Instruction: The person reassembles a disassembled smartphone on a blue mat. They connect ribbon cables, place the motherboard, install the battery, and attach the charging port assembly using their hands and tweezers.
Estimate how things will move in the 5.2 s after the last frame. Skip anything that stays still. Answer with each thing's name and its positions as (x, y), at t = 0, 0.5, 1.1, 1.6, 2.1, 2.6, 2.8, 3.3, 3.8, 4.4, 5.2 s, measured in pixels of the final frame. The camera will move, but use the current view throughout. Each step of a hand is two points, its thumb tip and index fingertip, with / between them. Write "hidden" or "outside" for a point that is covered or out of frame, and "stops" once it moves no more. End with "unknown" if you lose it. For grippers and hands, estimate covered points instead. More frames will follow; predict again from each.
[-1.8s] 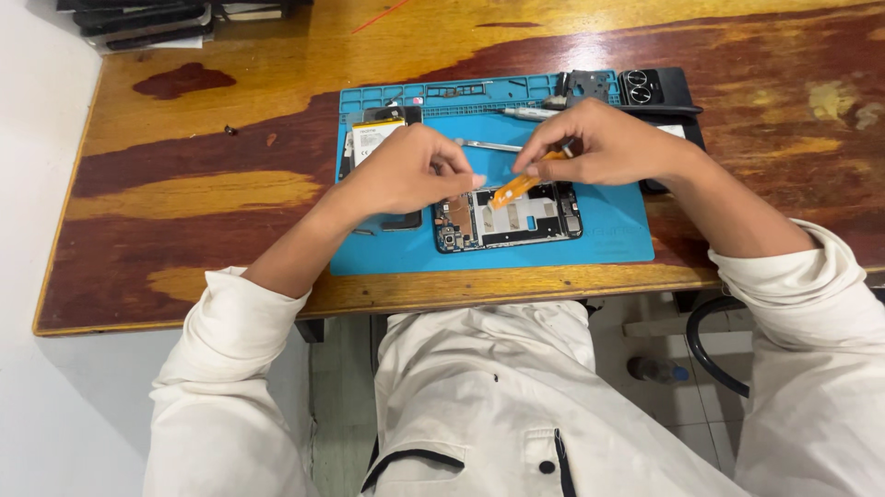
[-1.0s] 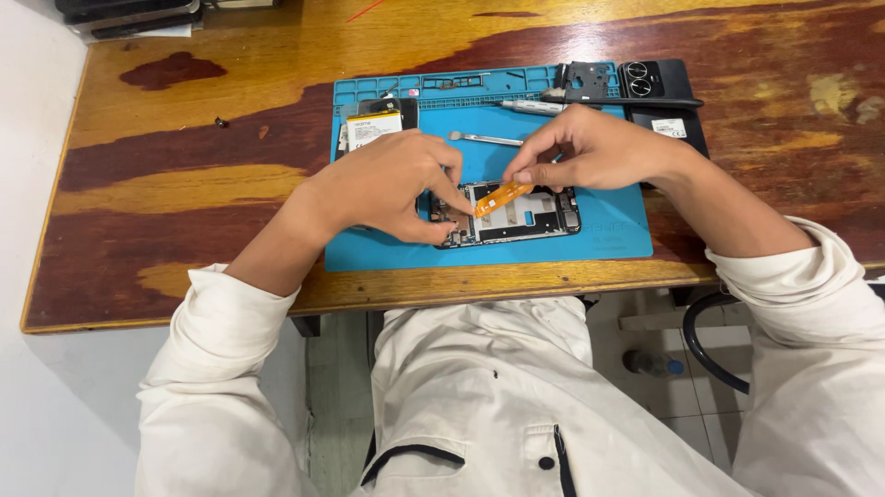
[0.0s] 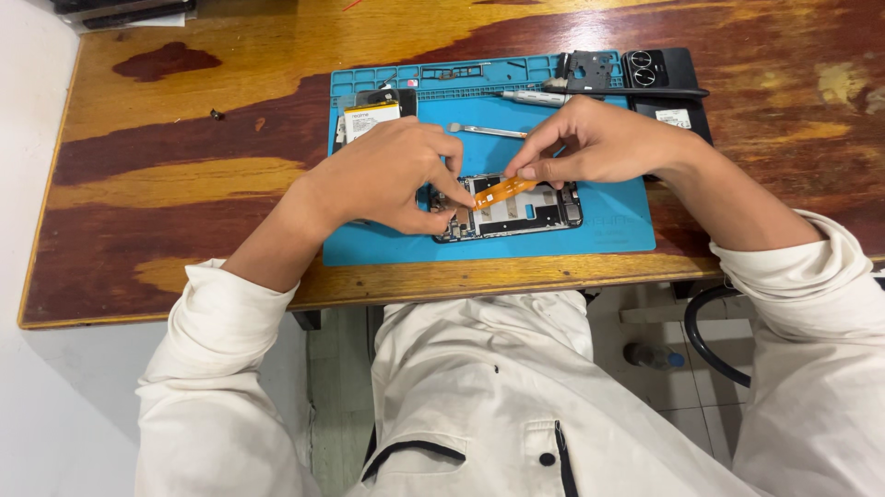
left hand: (454, 223)/(468, 210) (448, 220)/(467, 214) (450, 222)/(463, 218) (451, 221)/(460, 221) (446, 217)/(455, 218) (433, 203)/(440, 205) (438, 206)/(448, 190) (438, 206)/(444, 186) (438, 203)/(444, 187) (485, 237)/(511, 195) (499, 264)/(542, 187)
right hand: (528, 177)/(504, 174) (529, 186)/(506, 180) (530, 186)/(507, 180) (533, 186)/(511, 181) (558, 159)/(547, 154) (519, 173)/(505, 169) (504, 218)/(477, 196) (497, 244)/(466, 212) (502, 228)/(482, 199) (559, 176)/(542, 168) (561, 166)/(548, 164)

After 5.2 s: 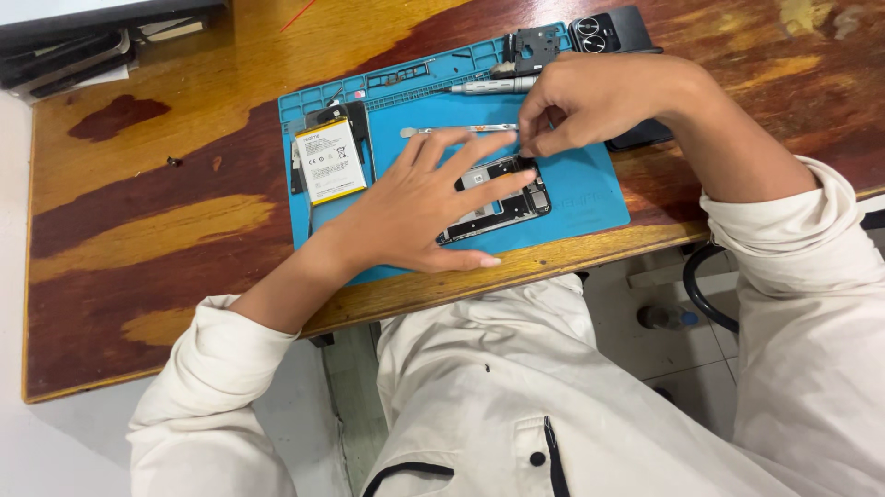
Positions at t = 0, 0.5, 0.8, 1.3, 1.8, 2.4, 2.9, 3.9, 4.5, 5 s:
orange ribbon cable: (485, 191) (474, 196) (466, 197) (465, 192) (465, 192) (474, 182) (489, 183) hidden (477, 177) (470, 181)
small black speaker module: (536, 196) (536, 196) (536, 196) (530, 183) (532, 183) (530, 147) (530, 140) (520, 138) (512, 138) (508, 136)
left hand: (493, 264)/(524, 179) (486, 256)/(494, 179) (481, 244)/(487, 179) (477, 237)/(494, 175) (472, 234)/(495, 168) (478, 259)/(491, 191) (483, 259)/(480, 205) (497, 262)/(481, 219) (474, 212)/(482, 191) (466, 194)/(486, 180)
right hand: (543, 150)/(529, 149) (539, 155)/(539, 164) (512, 151)/(548, 159) (536, 162)/(562, 152) (530, 168)/(557, 161) (515, 124)/(530, 115) (519, 114)/(530, 103) (506, 117)/(518, 102) (503, 114)/(512, 103) (498, 115)/(504, 102)

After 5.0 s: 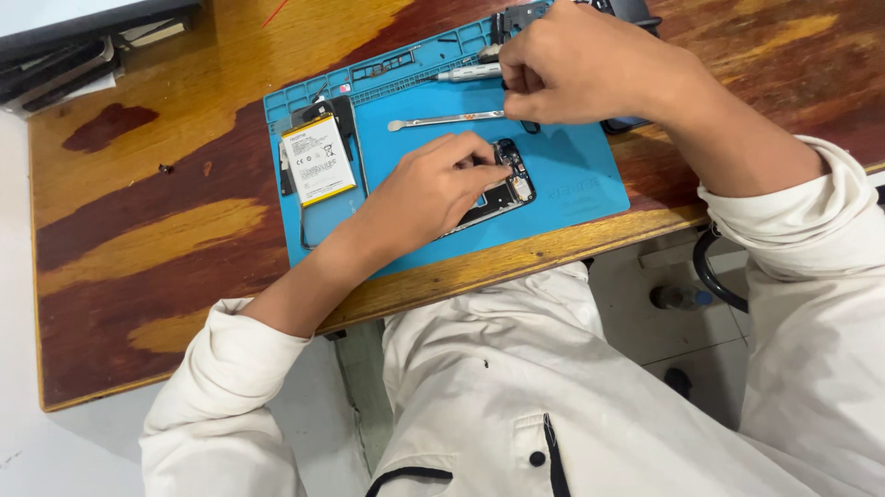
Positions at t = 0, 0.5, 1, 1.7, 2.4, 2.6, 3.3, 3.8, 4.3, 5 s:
orange ribbon cable: (493, 176) (486, 181) (480, 185) (480, 179) (481, 172) (479, 173) hidden hidden (458, 191) (457, 191)
small black speaker module: (531, 126) (529, 126) (529, 125) (527, 123) (520, 124) (517, 126) (517, 126) (517, 127) (489, 159) (505, 179)
left hand: (488, 191)/(509, 175) (469, 194)/(503, 172) (458, 185)/(514, 163) (481, 198)/(507, 173) (476, 194)/(501, 173) (477, 204)/(497, 177) (487, 206)/(493, 179) (479, 203)/(495, 180) (470, 217)/(475, 191) (464, 224)/(472, 191)
right hand: (518, 103)/(524, 88) (515, 107)/(522, 86) (521, 101)/(523, 90) (523, 99)/(522, 85) (515, 102)/(517, 89) (515, 100)/(515, 89) (512, 105)/(514, 89) (506, 109)/(511, 94) (489, 138)/(494, 139) (512, 160)/(511, 162)

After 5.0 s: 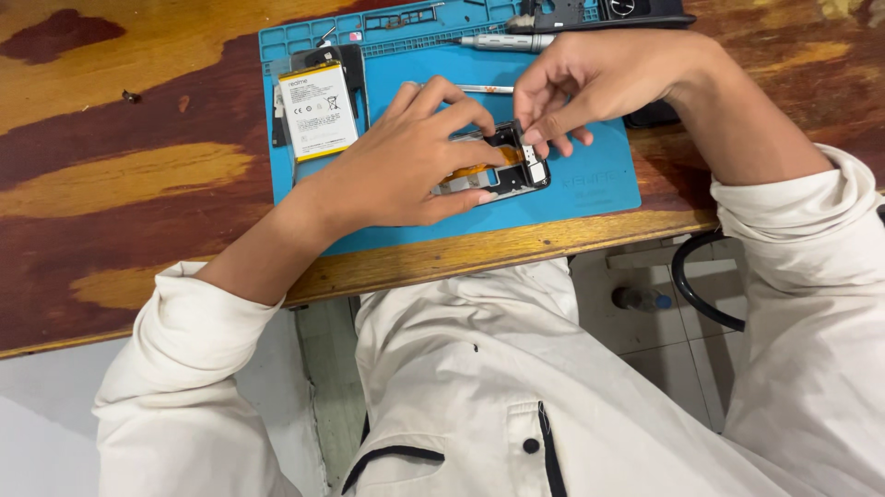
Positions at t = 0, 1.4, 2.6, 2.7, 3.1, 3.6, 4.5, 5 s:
white phone battery with yellow edges: (318, 112) (318, 112) (318, 112) (318, 112) (311, 108) (425, 122) (465, 137) (470, 155)
left hand: (485, 204)/(499, 169) (490, 242)/(533, 182) (426, 141)/(427, 91) (356, 154)/(346, 33) (321, 163)/(289, 63) (423, 116)/(405, 104) (424, 128)/(425, 74) (415, 138)/(418, 97)
right hand: (539, 142)/(535, 145) (519, 117)/(538, 113) (525, 65)/(532, 57) (523, 65)/(530, 61) (516, 67)/(520, 60) (443, 142)/(434, 52) (497, 179)/(484, 110) (505, 193)/(480, 126)

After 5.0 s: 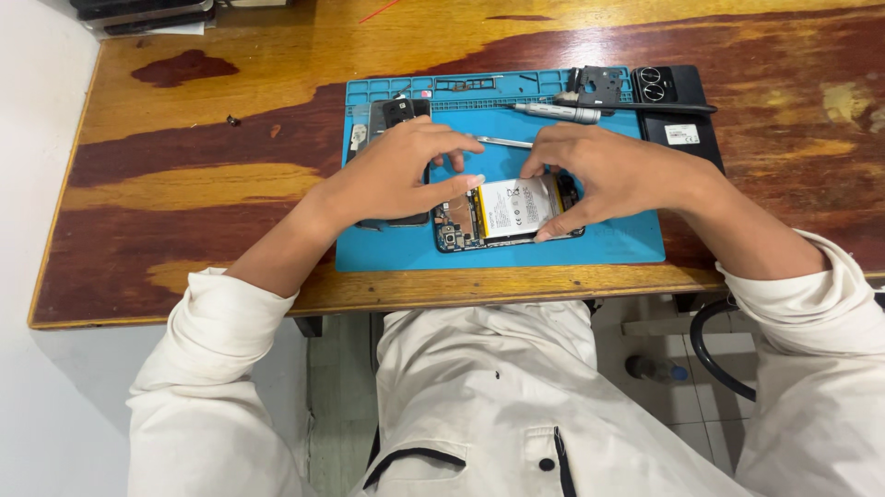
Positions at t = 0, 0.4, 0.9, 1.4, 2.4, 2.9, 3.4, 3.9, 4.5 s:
left hand: (476, 186)/(481, 154) (476, 188)/(481, 161) (441, 211)/(460, 203) (453, 216)/(455, 206) (461, 218)/(447, 205) (493, 256)/(504, 200) (497, 242)/(508, 204) (491, 169)/(485, 125) (446, 204)/(468, 202)
right hand: (548, 243)/(530, 184) (549, 250)/(533, 186) (548, 231)/(531, 192) (545, 231)/(532, 194) (545, 222)/(533, 192) (563, 229)/(564, 182) (560, 232)/(562, 179) (546, 214)/(564, 176) (547, 215)/(565, 177)

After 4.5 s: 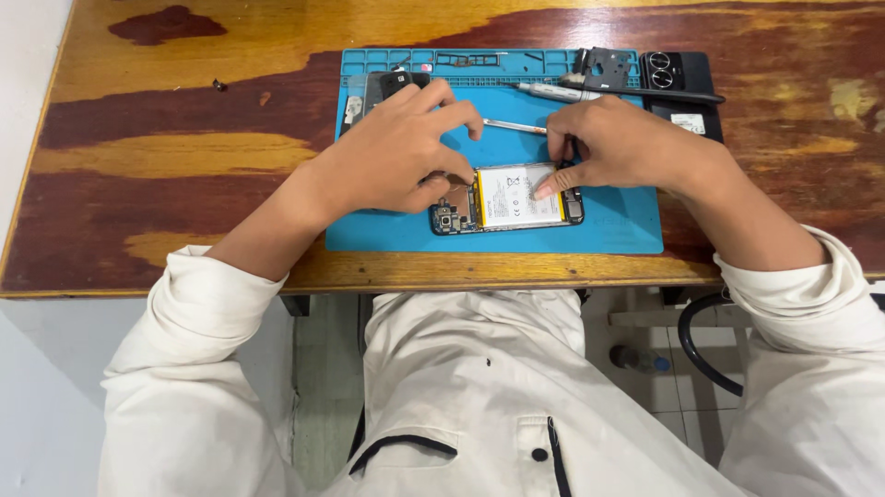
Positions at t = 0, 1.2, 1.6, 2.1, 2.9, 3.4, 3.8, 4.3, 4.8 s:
white phone battery with yellow edges: (520, 195) (520, 195) (520, 195) (520, 195) (520, 195) (520, 195) (514, 190) (495, 166) (504, 168)
opened smartphone chassis: (506, 199) (506, 199) (506, 199) (506, 199) (506, 199) (506, 199) (506, 191) (487, 168) (493, 171)
small black speaker module: (574, 204) (574, 204) (574, 204) (574, 204) (574, 204) (574, 204) (566, 203) (549, 154) (554, 153)
left hand: (441, 186)/(465, 185) (383, 56)/(380, 37) (402, 100)/(401, 66) (397, 104)/(392, 69) (427, 128)/(424, 72) (499, 239)/(503, 164) (495, 234)/(498, 158) (494, 167)/(518, 113) (499, 173)/(521, 126)
right hand: (544, 202)/(563, 164) (588, 101)/(607, 82) (584, 94)/(606, 79) (575, 133)/(597, 94) (571, 178)/(579, 162) (570, 184)/(561, 163) (563, 211)/(567, 160) (542, 162)/(535, 117) (557, 143)/(551, 115)

